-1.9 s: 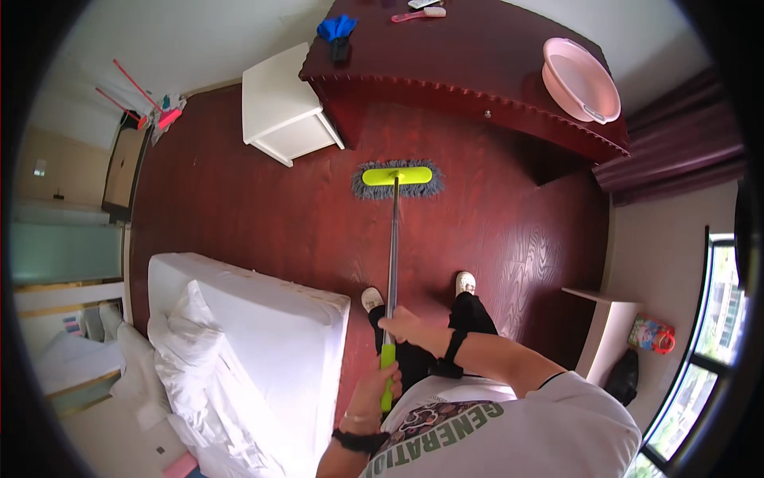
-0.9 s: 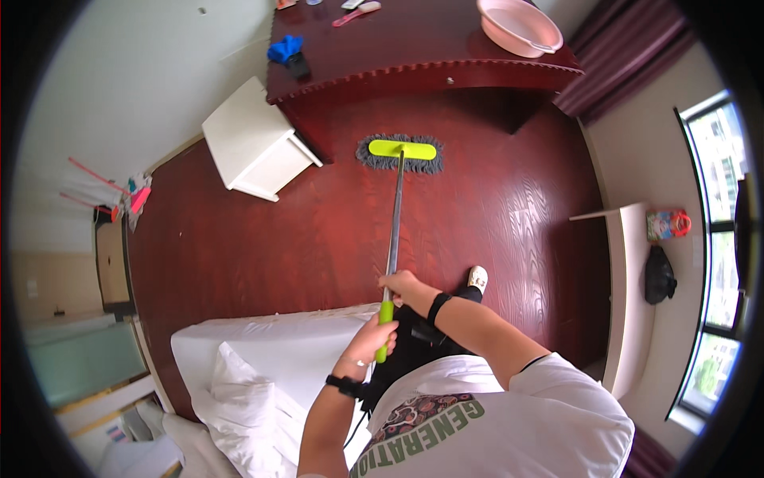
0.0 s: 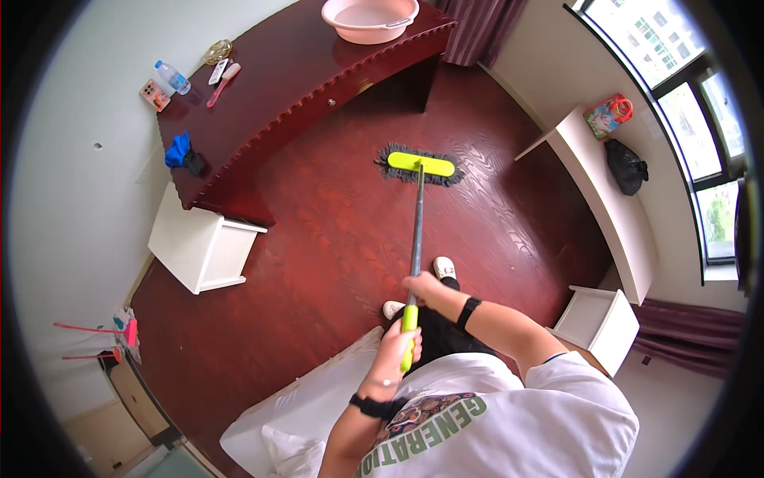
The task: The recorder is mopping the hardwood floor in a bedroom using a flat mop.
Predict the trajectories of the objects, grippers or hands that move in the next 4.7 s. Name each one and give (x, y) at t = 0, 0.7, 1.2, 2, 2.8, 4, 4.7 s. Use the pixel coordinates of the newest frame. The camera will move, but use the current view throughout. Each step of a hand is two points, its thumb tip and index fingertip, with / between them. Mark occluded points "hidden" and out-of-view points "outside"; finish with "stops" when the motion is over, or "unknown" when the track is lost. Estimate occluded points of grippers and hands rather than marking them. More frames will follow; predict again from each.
flat mop with lime green head and grip: (418, 239) (401, 243) (397, 164) (373, 167) (417, 154) (489, 113) (509, 75)
left hand: (420, 331)/(416, 327) (394, 361)/(394, 351) (382, 240)/(385, 233) (310, 253)/(319, 240) (360, 194)/(368, 189) (468, 138)/(465, 143) (509, 81)/(504, 84)
right hand: (403, 282)/(409, 290) (381, 312)/(391, 320) (375, 210)/(381, 218) (331, 215)/(335, 228) (379, 178)/(405, 177) (458, 134)/(475, 138) (488, 94)/(499, 101)

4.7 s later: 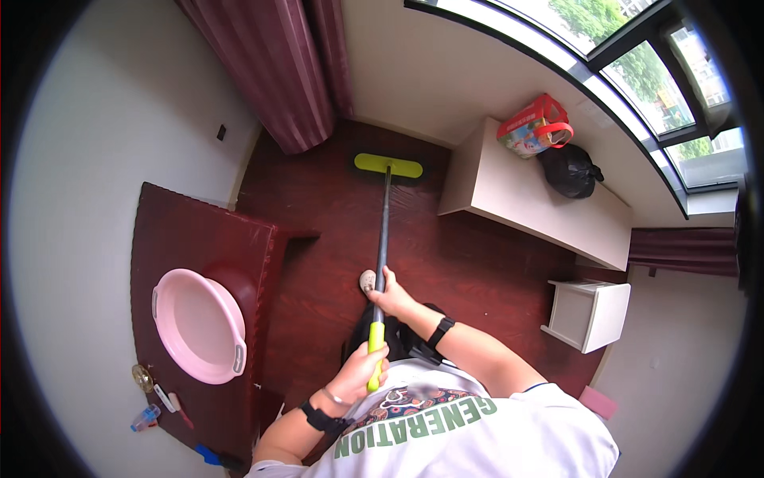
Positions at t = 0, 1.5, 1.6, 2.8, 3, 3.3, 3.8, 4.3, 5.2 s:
flat mop with lime green head and grip: (382, 249) (410, 236) (409, 242) (370, 211) (420, 173) (440, 154) (398, 129) (343, 109) (337, 120)
left hand: (390, 347)/(386, 347) (402, 348)/(399, 344) (401, 353)/(396, 347) (405, 321)/(405, 317) (460, 231)/(465, 228) (462, 194)/(462, 200) (413, 156)/(415, 163) (374, 136)/(378, 140) (384, 130)/(388, 135)
right hand: (373, 291)/(388, 264) (389, 285)/(408, 257) (387, 290)/(406, 260) (366, 271)/(371, 242) (461, 221)/(452, 199) (511, 238)/(500, 209) (464, 172)/(463, 169) (416, 134)/(412, 134) (427, 120)/(422, 118)

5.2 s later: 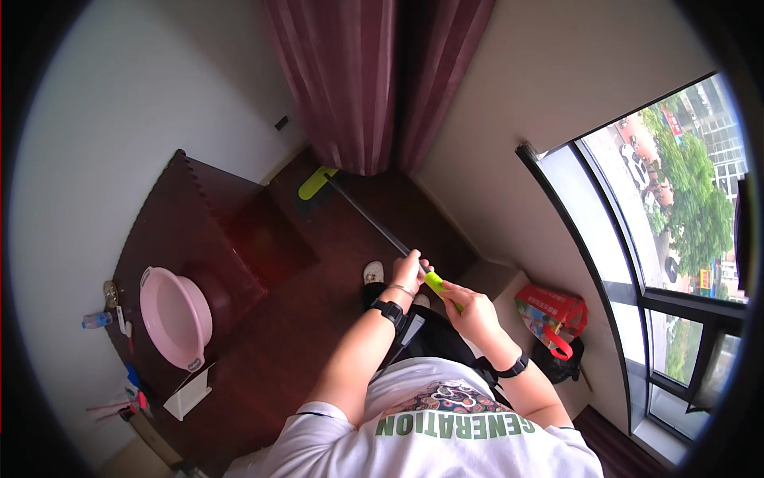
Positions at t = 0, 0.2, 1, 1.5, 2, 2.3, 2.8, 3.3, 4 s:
flat mop with lime green head and grip: (377, 227) (333, 207) (374, 317) (331, 281) (329, 259) (369, 297) (344, 253) (357, 253) (358, 250)
left hand: (417, 252)/(418, 256) (370, 238)/(366, 240) (420, 351)/(419, 353) (358, 304)/(355, 305) (347, 287)/(345, 288) (403, 342)/(398, 338) (370, 290)/(370, 291) (389, 305)/(381, 298) (367, 291)/(361, 285)
right hand: (447, 302)/(445, 297) (384, 293)/(384, 287) (433, 421)/(437, 405) (359, 381)/(370, 357) (351, 358)/(357, 341) (422, 407)/(425, 395) (373, 355)/(387, 337) (395, 370)/(406, 356) (359, 357)/(369, 344)

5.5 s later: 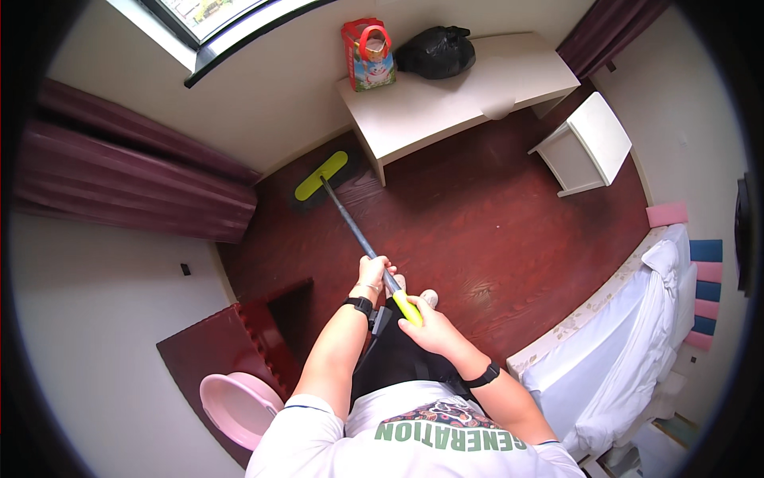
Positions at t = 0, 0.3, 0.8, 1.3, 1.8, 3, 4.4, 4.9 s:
flat mop with lime green head and grip: (358, 234) (381, 261) (477, 328) (497, 319) (454, 343) (477, 354) (499, 350) (547, 334)
left hand: (387, 259)/(386, 261) (412, 294)/(412, 293) (510, 365)/(502, 374) (513, 372)/(500, 363) (447, 429)/(440, 412) (445, 448)/(440, 422) (438, 439)/(437, 415) (507, 401)/(507, 384)
right hand: (405, 323)/(414, 299) (437, 365)/(444, 337) (534, 415)/(536, 405) (505, 402)/(506, 385) (436, 388)/(432, 388) (433, 387)/(432, 390) (447, 379)/(443, 384) (508, 344)/(507, 348)

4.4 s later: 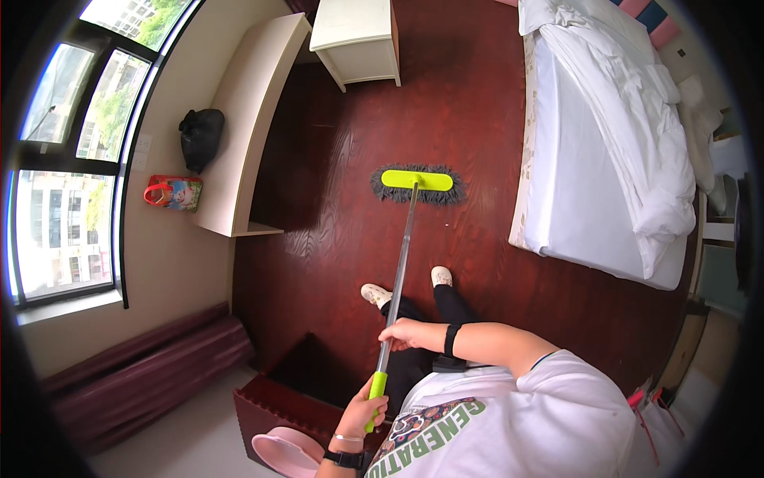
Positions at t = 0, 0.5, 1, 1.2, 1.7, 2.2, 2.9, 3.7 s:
flat mop with lime green head and grip: (400, 272) (428, 215) (436, 248) (459, 212) (412, 239) (344, 226) (297, 145) (299, 101)
left hand: (388, 400)/(381, 375) (425, 320)/(422, 300) (401, 377)/(398, 351) (437, 326)/(434, 305) (410, 363)/(407, 349) (385, 336)/(380, 333) (331, 194)/(328, 197) (343, 104)/(347, 109)
right hand: (379, 336)/(382, 341) (413, 257)/(417, 261) (399, 307)/(405, 312) (430, 260)/(433, 265) (396, 297)/(405, 299) (359, 285)/(374, 284) (329, 198)/(338, 184) (331, 124)/(328, 119)

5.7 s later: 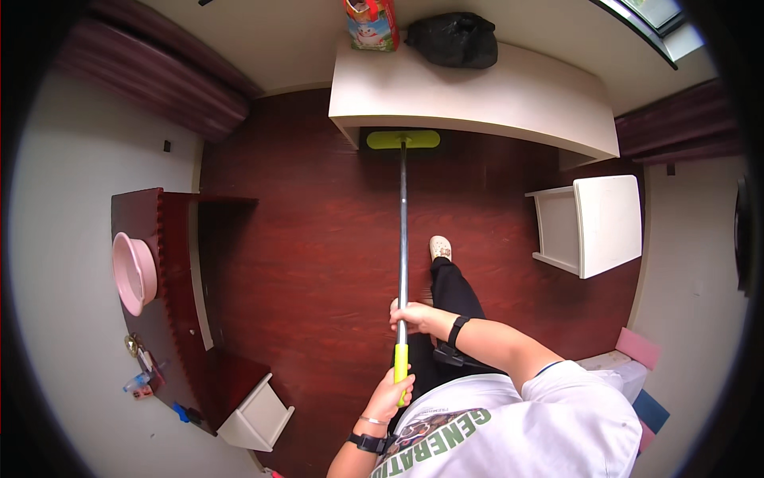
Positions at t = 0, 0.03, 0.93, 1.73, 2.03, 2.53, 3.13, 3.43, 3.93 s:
flat mop with lime green head and grip: (403, 239) (399, 247) (474, 268) (556, 216) (564, 218) (565, 213) (502, 263) (456, 297) (465, 299)
left hand: (414, 374)/(411, 366) (408, 386)/(405, 377) (446, 373)/(443, 366) (539, 314)/(537, 310) (559, 320)/(554, 314) (561, 293)/(556, 293) (453, 395)/(448, 394) (392, 423)/(388, 421) (396, 407)/(392, 404)
right hand: (391, 316)/(391, 314) (386, 327)/(386, 325) (438, 311)/(439, 314) (521, 258)/(516, 265) (537, 263)/(531, 271) (540, 249)/(533, 259) (446, 334)/(444, 336) (395, 355)/(397, 355) (413, 328)/(412, 333)

